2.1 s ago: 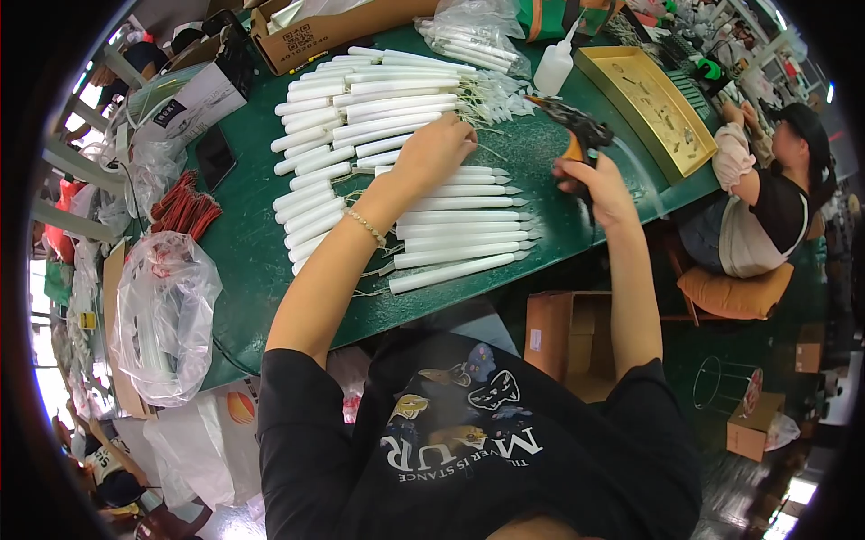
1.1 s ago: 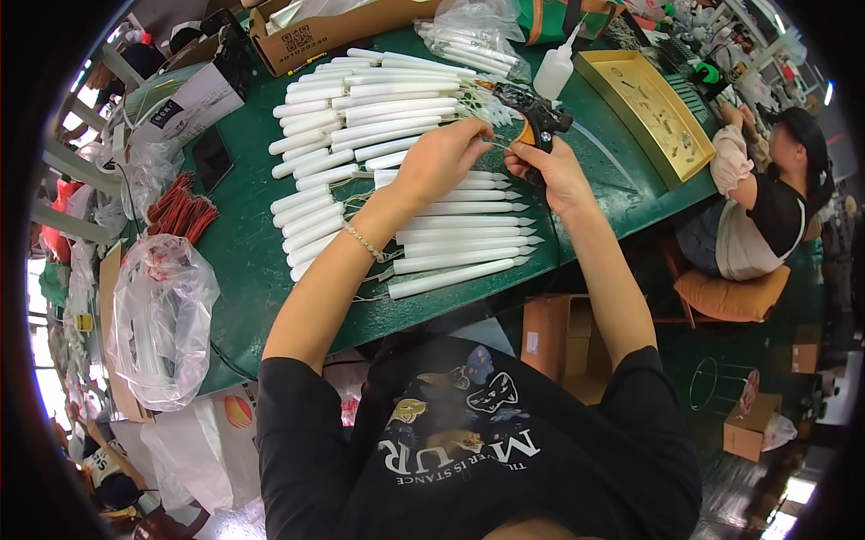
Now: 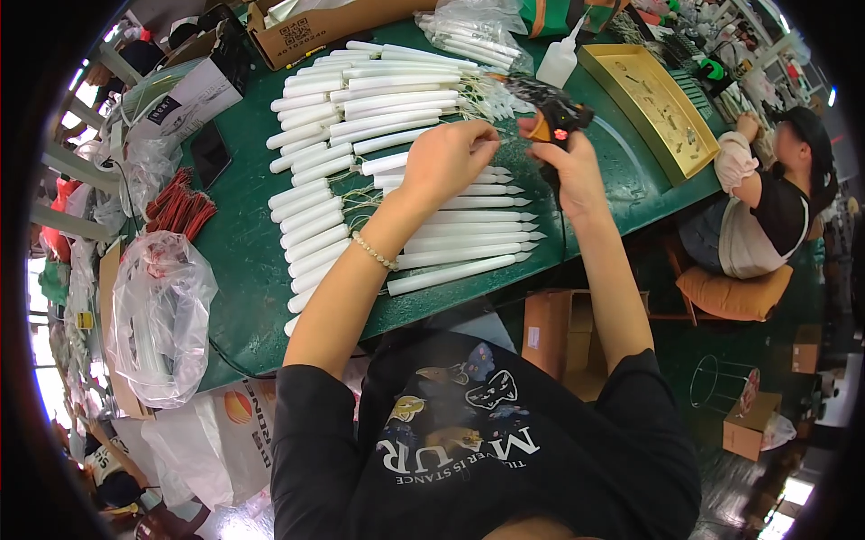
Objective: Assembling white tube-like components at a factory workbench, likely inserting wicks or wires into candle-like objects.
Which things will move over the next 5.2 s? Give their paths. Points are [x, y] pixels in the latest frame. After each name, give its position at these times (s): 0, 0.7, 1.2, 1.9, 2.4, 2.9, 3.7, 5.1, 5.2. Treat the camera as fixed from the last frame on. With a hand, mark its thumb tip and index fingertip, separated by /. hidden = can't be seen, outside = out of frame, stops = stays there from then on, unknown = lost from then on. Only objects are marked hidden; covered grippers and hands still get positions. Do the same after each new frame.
black and orange hot glue gun: [554, 108] [562, 167] [559, 166] [561, 167] [573, 162] [591, 164] stops
left hand: [495, 148]/[491, 141] [483, 146]/[478, 140] [481, 145]/[476, 139] [481, 145]/[477, 139] [480, 144]/[475, 139] [478, 144]/[474, 139] [479, 146]/[475, 141] stops
right hand: [532, 139]/[533, 121] [549, 176]/[545, 183] [550, 175]/[546, 184] [551, 176]/[548, 183] [563, 168]/[561, 180] [582, 129]/[594, 131] [519, 134]/[514, 131] [519, 146]/[513, 144] [519, 146]/[513, 144]

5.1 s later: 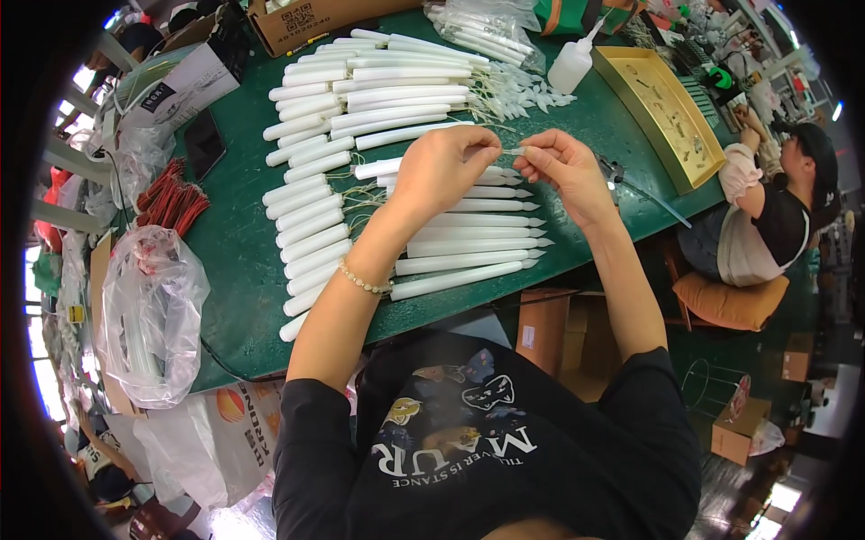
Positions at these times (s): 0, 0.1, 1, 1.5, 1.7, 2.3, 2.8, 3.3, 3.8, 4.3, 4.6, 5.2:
black and orange hot glue gun: [610, 170] [610, 170] [610, 170] [610, 170] [610, 170] [610, 170] [610, 170] [610, 170] [610, 170] [610, 170] [610, 170] [588, 166]
white LED candle tube: [384, 167] [383, 168] [418, 156] [432, 155] [429, 158] [427, 155] [440, 140] [438, 156] stops
left hand: [493, 151]/[489, 146] [492, 152]/[488, 146] [479, 153]/[478, 136] [487, 157]/[484, 136] [487, 158]/[484, 139] [490, 159]/[485, 150] [476, 148]/[484, 124] [408, 148]/[410, 145] [412, 200]/[425, 184] [358, 297]/[363, 280] stops
right hand: [530, 147]/[523, 145] [530, 148]/[523, 145] [521, 142]/[516, 139] [512, 143]/[507, 140] [508, 146]/[503, 146] [508, 152]/[519, 150] [519, 149]/[526, 149] [511, 163]/[509, 154] [514, 173]/[510, 155] [527, 203]/[521, 168] [530, 213]/[522, 181] [578, 183]/[592, 148]

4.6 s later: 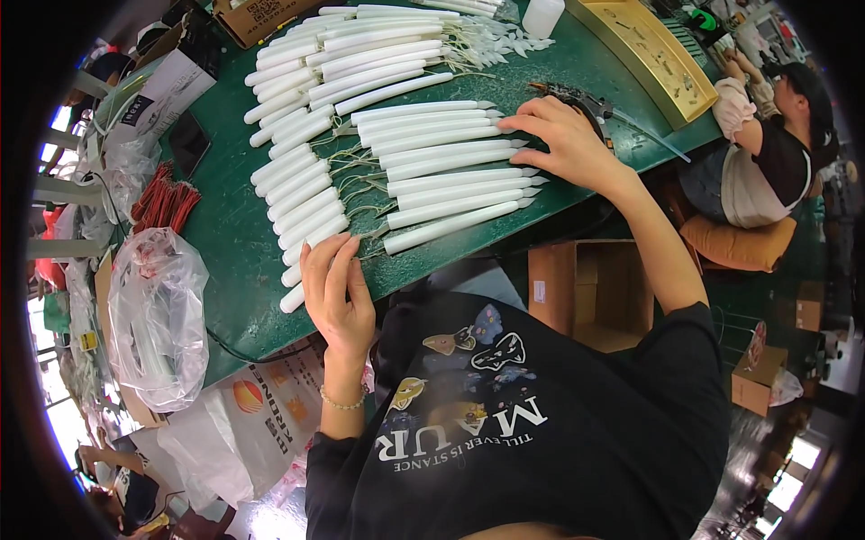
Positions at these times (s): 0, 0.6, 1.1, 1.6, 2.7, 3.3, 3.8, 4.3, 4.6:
white LED candle tube: [453, 225] [453, 225] [453, 225] [453, 225] [421, 244] stops
white LED candle tube: [457, 207] [457, 207] [457, 207] [457, 207] [457, 207] [442, 211] [417, 216] [393, 237] [393, 237]
white LED candle tube: [465, 190] [465, 190] [465, 190] [465, 190] [465, 190] [465, 190] [455, 192] [443, 194] [425, 195]
left hand: [353, 257]/[356, 240] [357, 257]/[358, 240] [359, 256]/[357, 239] [326, 282]/[315, 273] [363, 267]/[371, 264] [374, 226]/[370, 232] [380, 223]/[389, 238] [377, 207]/[369, 206] [374, 203]/[373, 206]
right hand: [520, 156]/[507, 125] [565, 121]/[575, 86] [592, 127]/[605, 90] [596, 128]/[606, 103] unknown

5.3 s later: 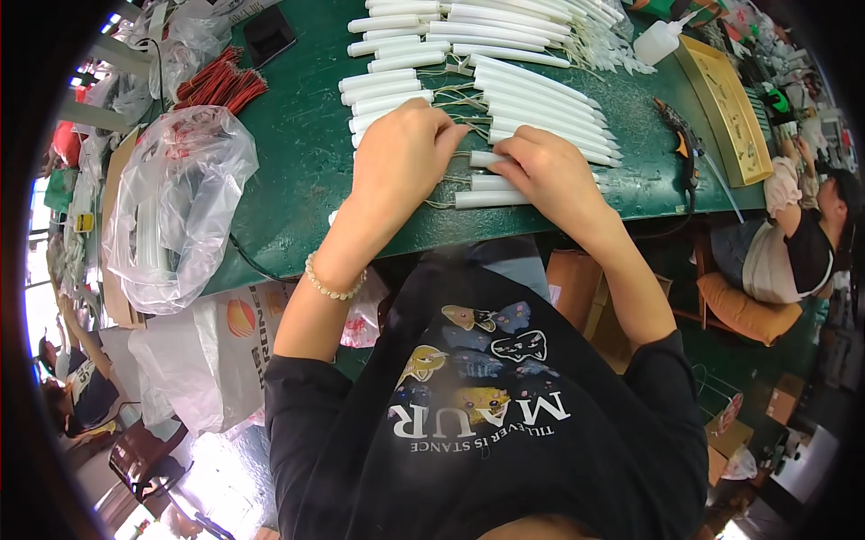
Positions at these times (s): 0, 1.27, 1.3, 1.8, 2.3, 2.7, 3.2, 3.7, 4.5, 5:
white LED candle tube: [530, 165] [501, 162] stops
white LED candle tube: [501, 136] [534, 141] [534, 141] [521, 137] [486, 142] stops
white LED candle tube: [518, 126] hidden hidden hidden [542, 139] [535, 135] [517, 136] [511, 142] stops
white LED candle tube: [546, 120] hidden hidden hidden hidden hidden hidden [539, 122] [524, 122] [497, 125]
left hand: [457, 133]/[448, 134] [464, 130]/[465, 109] [463, 129]/[465, 110] [457, 129]/[452, 131] [458, 114]/[452, 109] [466, 120]/[462, 120] [454, 116]/[445, 117] [457, 104]/[455, 104] [455, 111]/[451, 124] [457, 99]/[450, 98]
right hand: [502, 164]/[506, 149] [491, 145]/[498, 130] [490, 145]/[497, 130] [483, 143]/[488, 126] [496, 138]/[501, 126] [509, 134]/[515, 123] [489, 136]/[494, 123] [509, 122]/[514, 110] [486, 122]/[490, 108] [514, 111]/[520, 100]

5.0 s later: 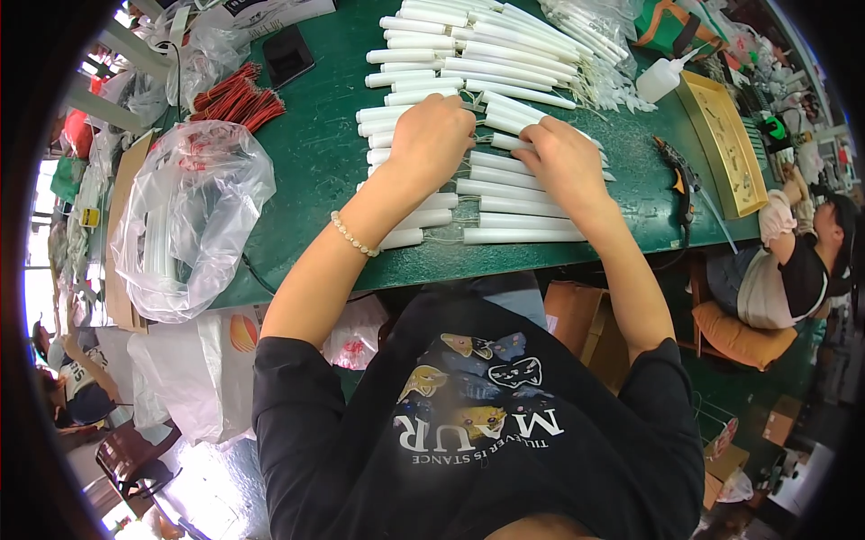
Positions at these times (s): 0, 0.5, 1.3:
right hand: [522, 149]/[528, 137] [512, 147]/[518, 136] [501, 148]/[507, 137]

